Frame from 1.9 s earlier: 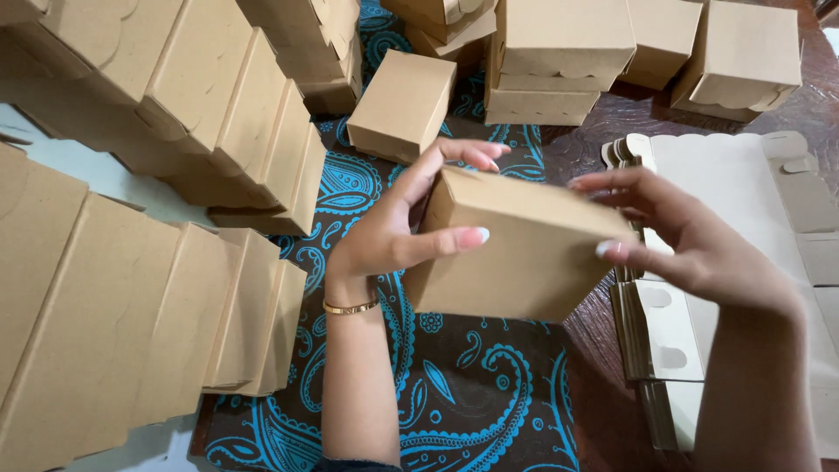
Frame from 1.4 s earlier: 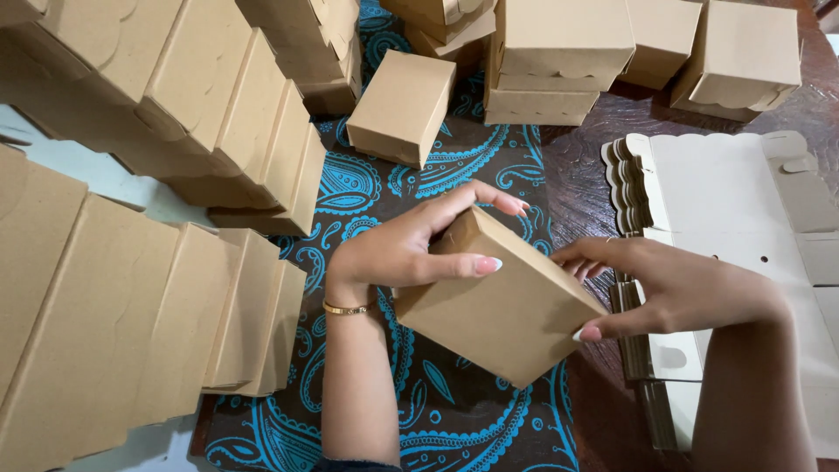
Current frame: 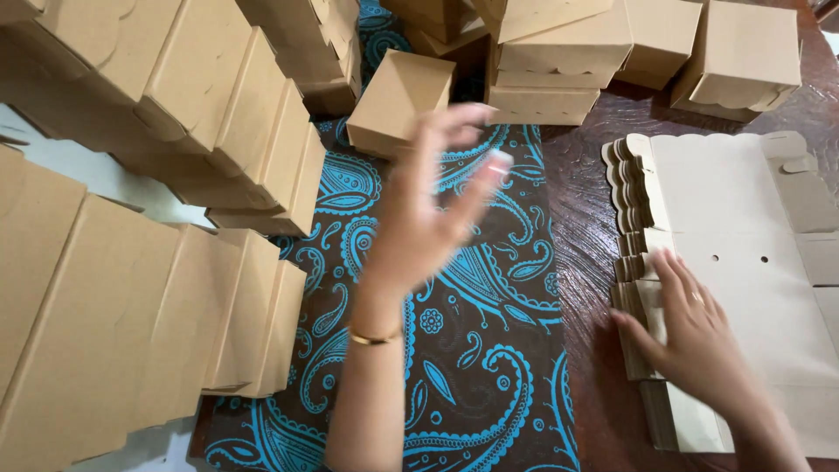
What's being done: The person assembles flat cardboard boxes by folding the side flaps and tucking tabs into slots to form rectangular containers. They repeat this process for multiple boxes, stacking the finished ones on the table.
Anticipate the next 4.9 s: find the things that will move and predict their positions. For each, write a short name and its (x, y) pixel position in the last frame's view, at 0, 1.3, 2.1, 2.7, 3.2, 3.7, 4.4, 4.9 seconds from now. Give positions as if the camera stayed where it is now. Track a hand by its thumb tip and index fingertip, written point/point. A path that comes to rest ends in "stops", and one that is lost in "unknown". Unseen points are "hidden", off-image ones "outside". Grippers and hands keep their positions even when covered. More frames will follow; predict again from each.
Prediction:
foldable scalloped cardboard box blank: (745, 273) (745, 273) hidden hidden (616, 284) (512, 269) (509, 276) (510, 276)
left hand: (500, 166)/(487, 115) (652, 385)/(661, 307) (647, 391)/(658, 325) (649, 388)/(659, 322) (555, 263)/(570, 266) (438, 266)/(432, 231) (448, 380)/(466, 360) (460, 390)/(450, 326)
right hand: (619, 320)/(651, 256) (706, 338)/(685, 285) unknown

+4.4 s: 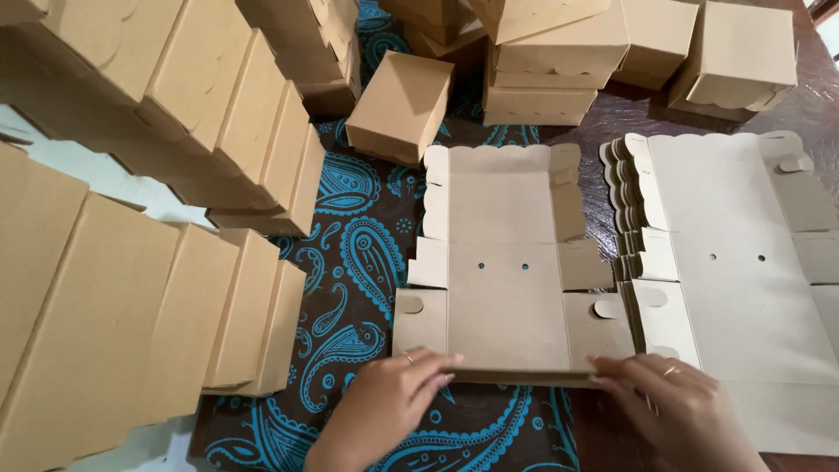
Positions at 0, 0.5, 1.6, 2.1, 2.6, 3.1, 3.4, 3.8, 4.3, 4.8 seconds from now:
foldable scalloped cardboard box blank: (505, 275) (506, 276) (507, 321) (505, 326) (503, 317) (521, 322) (517, 289) (505, 298) (500, 307) (501, 325)
left hand: (444, 379)/(463, 359) (457, 389)/(447, 325) (430, 343)/(395, 297) (462, 393)/(446, 321) (397, 376)/(427, 319) (425, 375)/(412, 307) (434, 328)/(395, 297) (441, 306)/(398, 261) (508, 381)/(471, 284) (465, 399)/(484, 319)
right hand: (605, 385)/(592, 362) (599, 402)/(579, 337) (608, 341)/(620, 306) (562, 439)/(578, 327) (603, 377)/(594, 331) (633, 334)/(631, 334) (645, 302)/(624, 284) (580, 324)/(610, 280) (530, 368)/(547, 287) (576, 402)/(538, 326)

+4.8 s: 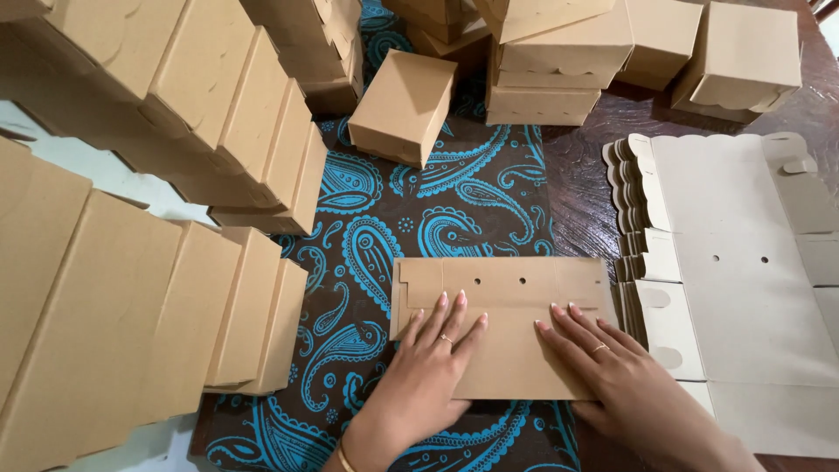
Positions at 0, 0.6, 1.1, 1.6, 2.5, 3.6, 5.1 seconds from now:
foldable scalloped cardboard box blank: (502, 325) (508, 275) (499, 272) (497, 272) (500, 274) (506, 261) (505, 269)
left hand: (466, 400)/(485, 319) (439, 271)/(489, 229) (463, 273)/(480, 218) (488, 270)/(479, 215) (483, 339)/(490, 295) (468, 388)/(483, 365) (412, 376)/(427, 335)
right hand: (577, 403)/(539, 327) (601, 281)/(545, 235) (526, 288)/(523, 226) (495, 332)/(506, 244) (555, 289)/(535, 231) (572, 213)/(589, 173) (574, 415)/(571, 396)

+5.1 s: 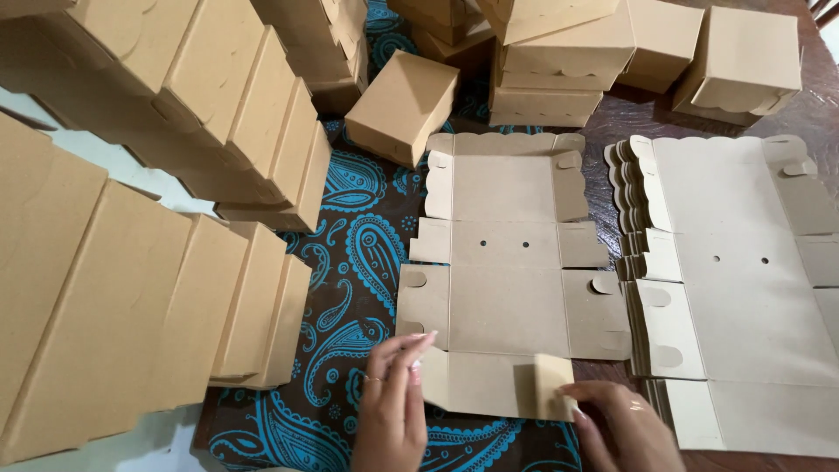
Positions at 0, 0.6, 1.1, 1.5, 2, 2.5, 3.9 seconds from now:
foldable scalloped cardboard box blank: (507, 269) (506, 269) (507, 271) (507, 273) (511, 278) (506, 292) (509, 302)
left hand: (415, 374)/(431, 333) (502, 398)/(436, 309) (503, 405)/(429, 309) (482, 404)/(522, 347) (504, 431)/(504, 367) (496, 391)/(476, 325) (512, 435)/(495, 333)
right hand: (576, 414)/(573, 396) (545, 414)/(631, 318) (533, 415)/(574, 331) (513, 433)/(518, 355) (541, 430)/(529, 384) (560, 389)/(566, 351) (538, 435)/(533, 332)

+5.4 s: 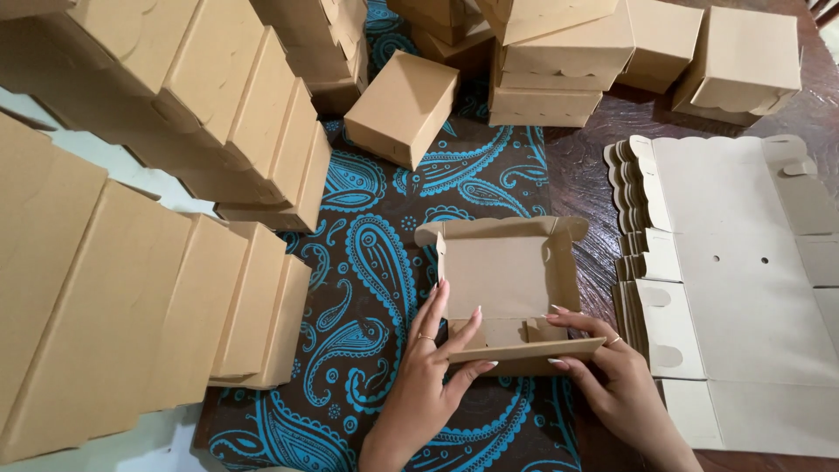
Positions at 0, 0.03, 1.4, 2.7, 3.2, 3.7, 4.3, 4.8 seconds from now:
foldable scalloped cardboard box blank: (503, 302) (503, 302) (501, 327) (502, 344) (514, 335) (505, 295) (496, 291) (495, 294)
left hand: (488, 363)/(485, 311) (489, 362)/(484, 309) (494, 420)/(463, 308) (444, 360)/(462, 309) (472, 357)/(457, 306) (477, 340)/(440, 329) (479, 341)/(476, 276) (506, 368)/(479, 280)
right hand: (561, 359)/(552, 361) (560, 359)/(550, 356) (566, 394)/(537, 321) (539, 410)/(520, 346) (535, 372)/(539, 332) (537, 344)/(562, 346) (528, 355)/(541, 288) (522, 371)/(526, 295)

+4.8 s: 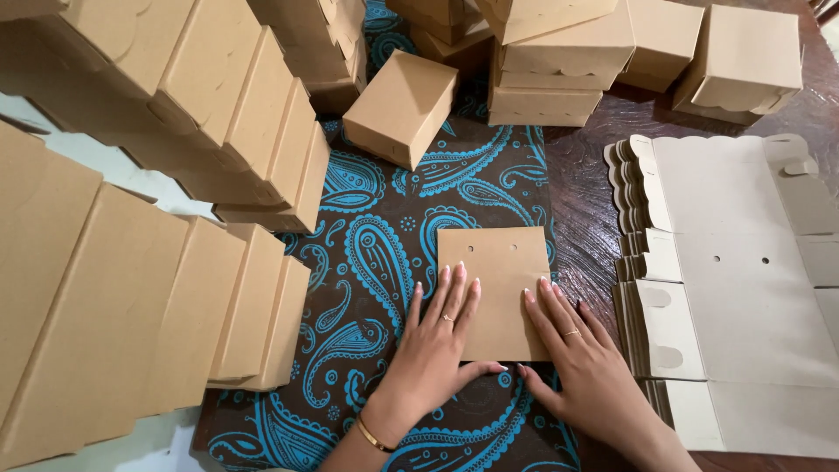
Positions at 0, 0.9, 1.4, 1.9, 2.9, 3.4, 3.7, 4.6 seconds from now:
foldable scalloped cardboard box blank: (494, 294) (497, 306) (501, 278) (502, 298) (494, 298) (507, 296) (507, 292) (514, 291)
left hand: (505, 368)/(478, 280) (480, 285)/(496, 236) (489, 209)/(459, 180) (459, 222)/(458, 201) (519, 180)/(504, 188) (541, 193)/(536, 184) (541, 192)/(541, 173) (550, 196)/(554, 164)
right hand: (521, 371)/(525, 295) (571, 300)/(573, 285) (531, 233)/(567, 188) (542, 240)/(555, 205) (548, 231)/(541, 207) (572, 191)/(577, 198) (571, 181)/(575, 193) (574, 173)/(577, 182)

